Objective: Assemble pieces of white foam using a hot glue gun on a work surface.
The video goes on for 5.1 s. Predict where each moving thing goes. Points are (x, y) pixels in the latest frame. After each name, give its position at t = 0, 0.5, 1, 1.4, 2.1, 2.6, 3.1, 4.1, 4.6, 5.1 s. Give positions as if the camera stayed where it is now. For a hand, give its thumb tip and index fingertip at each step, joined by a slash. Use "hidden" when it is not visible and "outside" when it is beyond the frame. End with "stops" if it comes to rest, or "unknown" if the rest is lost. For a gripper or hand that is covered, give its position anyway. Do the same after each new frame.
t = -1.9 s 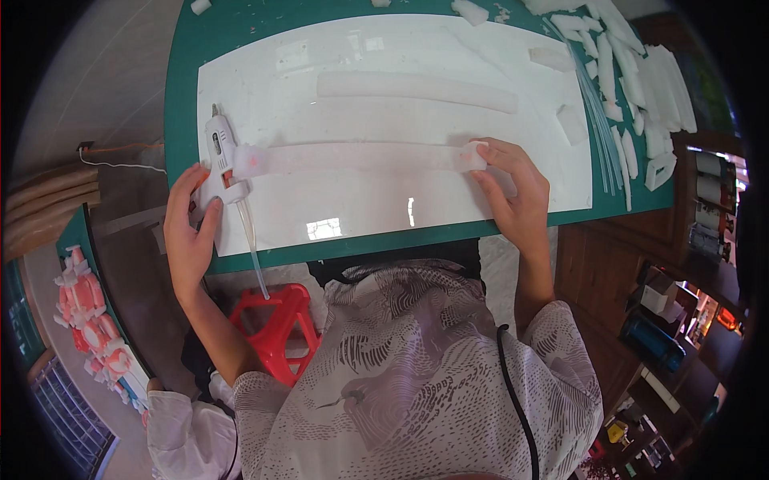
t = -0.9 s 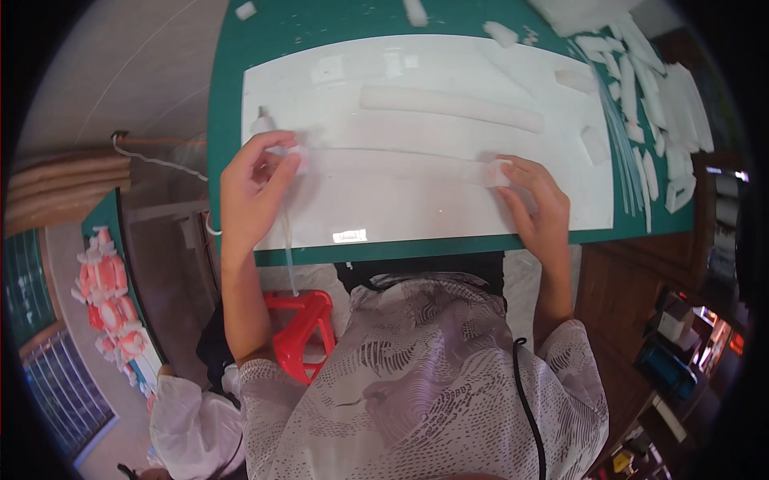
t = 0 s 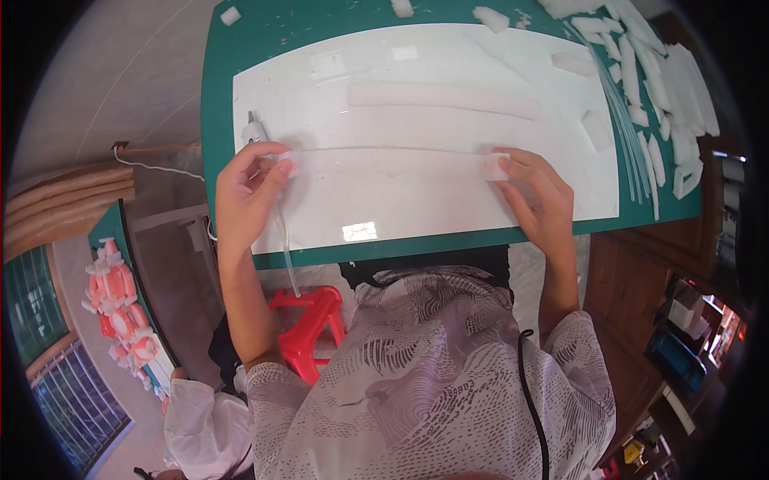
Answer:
white foam strip with end blocks: (394, 162) (395, 162) (396, 162) (395, 162) (394, 160) (401, 192) (398, 198) (414, 186) stops
left hand: (287, 164)/(285, 150) (288, 163)/(286, 149) (288, 163)/(286, 149) (288, 163)/(286, 148) (290, 183)/(280, 139) (287, 173)/(279, 139) (279, 165)/(280, 143) (305, 188)/(304, 154) stops

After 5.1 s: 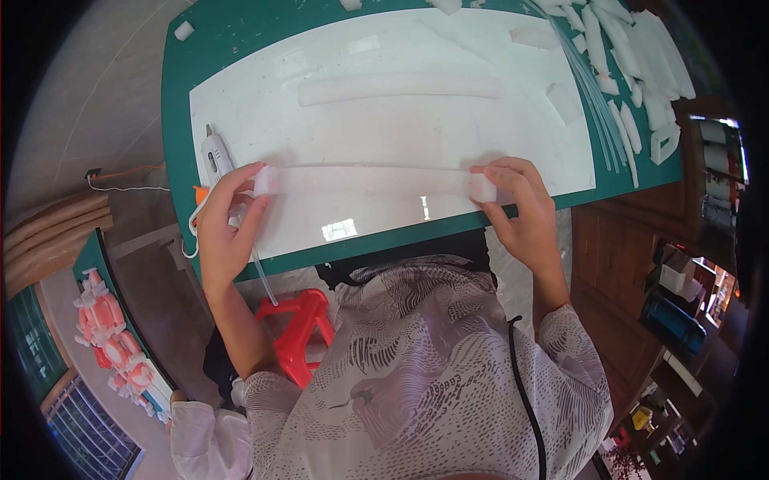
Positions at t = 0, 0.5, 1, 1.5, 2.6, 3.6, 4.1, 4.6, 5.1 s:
white hot glue gun: (216, 160) (216, 160) (216, 160) (216, 160) (221, 170) (208, 246) (210, 240) (208, 241) (316, 257)
white foam strip with end blocks: (373, 180) (370, 181) (370, 178) (374, 177) (367, 171) (369, 170) (369, 170) (371, 168) (330, 172)
left hand: (261, 200)/(257, 168) (262, 199)/(258, 167) (264, 197)/(258, 164) (263, 198)/(255, 161) (222, 214)/(214, 174) (222, 268)/(181, 221) (224, 268)/(187, 222) (223, 270)/(188, 229) (311, 281)/(286, 217)
right hand: (484, 200)/(484, 174) (486, 200)/(478, 172) (476, 198)/(476, 164) (468, 202)/(489, 141) (474, 180)/(485, 128) (472, 181)/(481, 129) (471, 181)/(480, 130) (473, 183)/(482, 133) (434, 195)/(441, 135)

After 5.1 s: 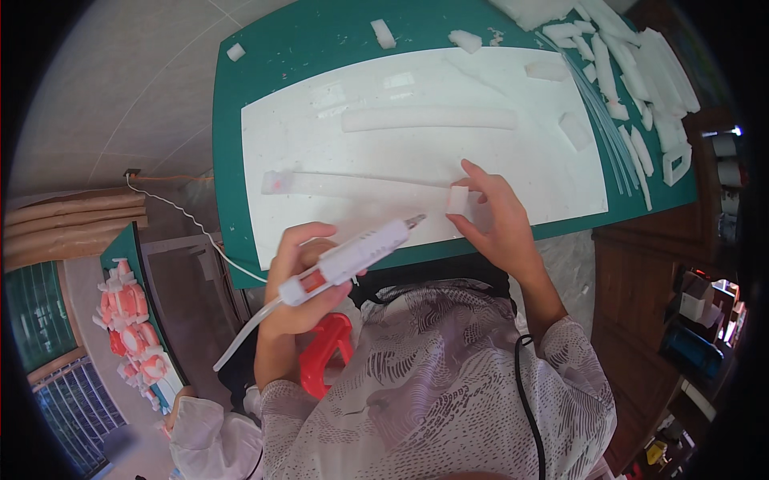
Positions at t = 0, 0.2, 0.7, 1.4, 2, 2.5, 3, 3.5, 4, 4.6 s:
white hot glue gun: (348, 259) (372, 253) (371, 250) (357, 231) (224, 204) (259, 176) (271, 175) (262, 159) stops
white foam strip with end blocks: (365, 191) (360, 192) (359, 191) (357, 188) (387, 183) (396, 183) (400, 179) (393, 182) stops
long plain white foam strip: (430, 118) (430, 118) (430, 118) (430, 118) (430, 118) (430, 118) (430, 118) (430, 118) (388, 105) (365, 165)
left hand: (342, 285)/(325, 225) (364, 280)/(354, 219) (364, 274)/(355, 220) (355, 258)/(338, 207) (237, 216)/(195, 206) (270, 193)/(238, 163) (272, 218)/(255, 176) (299, 206)/(286, 162) (308, 200)/(291, 151) (311, 199)/(300, 152)
right hand: (457, 217)/(462, 162) (450, 223)/(453, 167) (451, 222)/(450, 170) (456, 221)/(455, 168) (473, 210)/(483, 154) (486, 201)/(497, 147) (496, 205)/(504, 149) (497, 112)/(481, 82) (445, 118)/(414, 98) (425, 173)/(389, 158)

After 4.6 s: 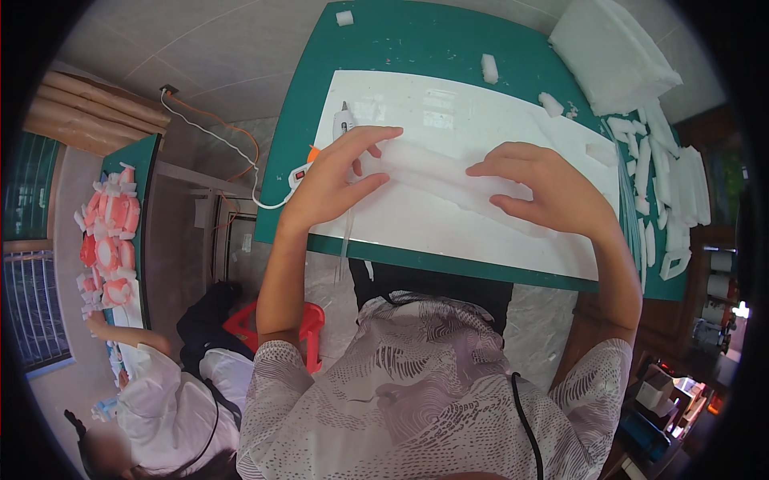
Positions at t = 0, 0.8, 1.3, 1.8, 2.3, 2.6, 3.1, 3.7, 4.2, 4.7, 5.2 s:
long plain white foam strip: (452, 172) (463, 177) (467, 181) (466, 181) (467, 183) stops
left hand: (384, 180)/(396, 135) (373, 176)/(388, 146) stops
right hand: (501, 200)/(478, 175) (518, 204)/(503, 178) (545, 220)/(534, 190) (546, 251)/(544, 221) (546, 242)/(544, 219) (545, 242)/(544, 221) (544, 243)/(543, 221) (543, 241)/(541, 232) (542, 239)/(544, 228) (544, 238)/(541, 228) (541, 237)/(546, 217)

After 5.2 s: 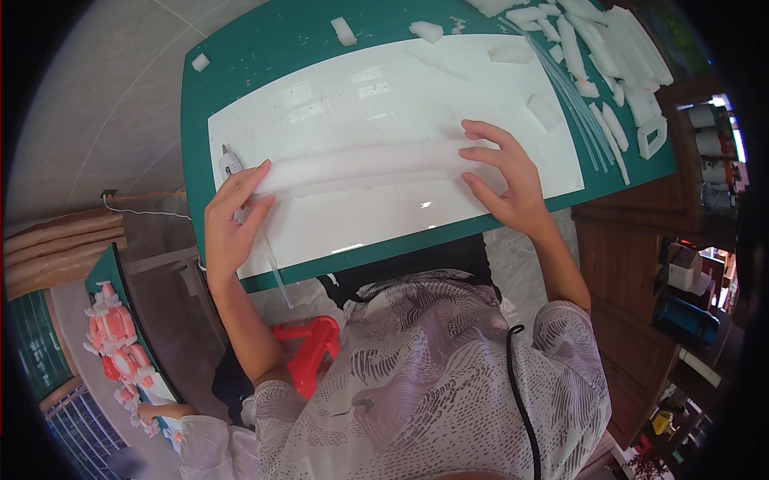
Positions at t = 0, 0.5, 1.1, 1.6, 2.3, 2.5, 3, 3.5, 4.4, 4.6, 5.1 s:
long plain white foam strip: (364, 162) (367, 166) (360, 172) (359, 173) (359, 177) (358, 178) (357, 178) (356, 177) (358, 177) (359, 177) (359, 166)
left hand: (267, 201)/(266, 162) (273, 203)/(271, 165) (264, 188)/(266, 164) (265, 187)/(261, 164) (253, 182)/(248, 165) (251, 184)/(245, 167) (251, 182)/(246, 165) (252, 182)/(247, 166) (255, 182)/(251, 165) (256, 182)/(252, 167) (258, 183)/(248, 159)
right hand: (470, 177)/(461, 155) (473, 181)/(468, 160) (468, 183)/(464, 162) (469, 185)/(465, 165) (458, 193)/(453, 173) (457, 195)/(450, 173) (456, 193)/(448, 173) (455, 194)/(445, 174) (457, 190)/(449, 174) (456, 193)/(450, 174) (465, 181)/(457, 159)

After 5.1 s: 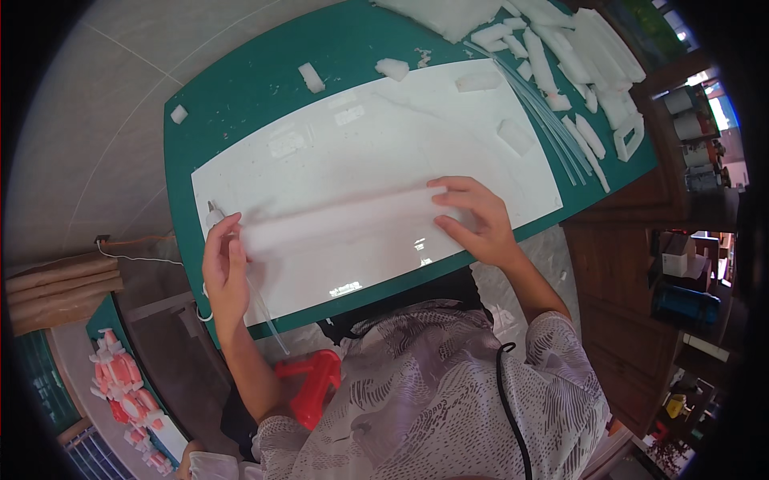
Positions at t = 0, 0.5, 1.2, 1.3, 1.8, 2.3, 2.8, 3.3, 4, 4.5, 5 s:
white foam strip with end blocks: (341, 233) (366, 239) (370, 240) (373, 236) (378, 226) (357, 155) (336, 144) (286, 58) (298, 61) stops
long plain white foam strip: (338, 216) (355, 193) (360, 189) (362, 183) (363, 172) (331, 76) (301, 66) (274, 38) (291, 38) stops
rectangular white foam frame: (630, 137) (630, 137) (630, 137) (630, 137) (630, 137) (630, 137) (630, 137) (630, 137) (632, 121) (661, 127) (394, 168)
left hand: (244, 238)/(233, 215) (298, 281)/(261, 211) (296, 273)/(269, 194) (294, 269)/(264, 193) (284, 263)/(263, 198) (236, 214)/(185, 141) (235, 206)/(176, 126) (226, 99)/(202, 65) (193, 199)/(193, 198) (231, 285)/(229, 280) (374, 288)/(352, 220)
right hand: (442, 218)/(431, 199) (456, 206)/(453, 158) (463, 233)/(450, 151) (465, 228)/(459, 142) (469, 211)/(470, 131) (487, 133)/(513, 26) (493, 138)/(515, 22) (536, 183)/(555, 139) (606, 131)/(621, 122) (638, 137)/(643, 129) (409, 274)/(397, 267)

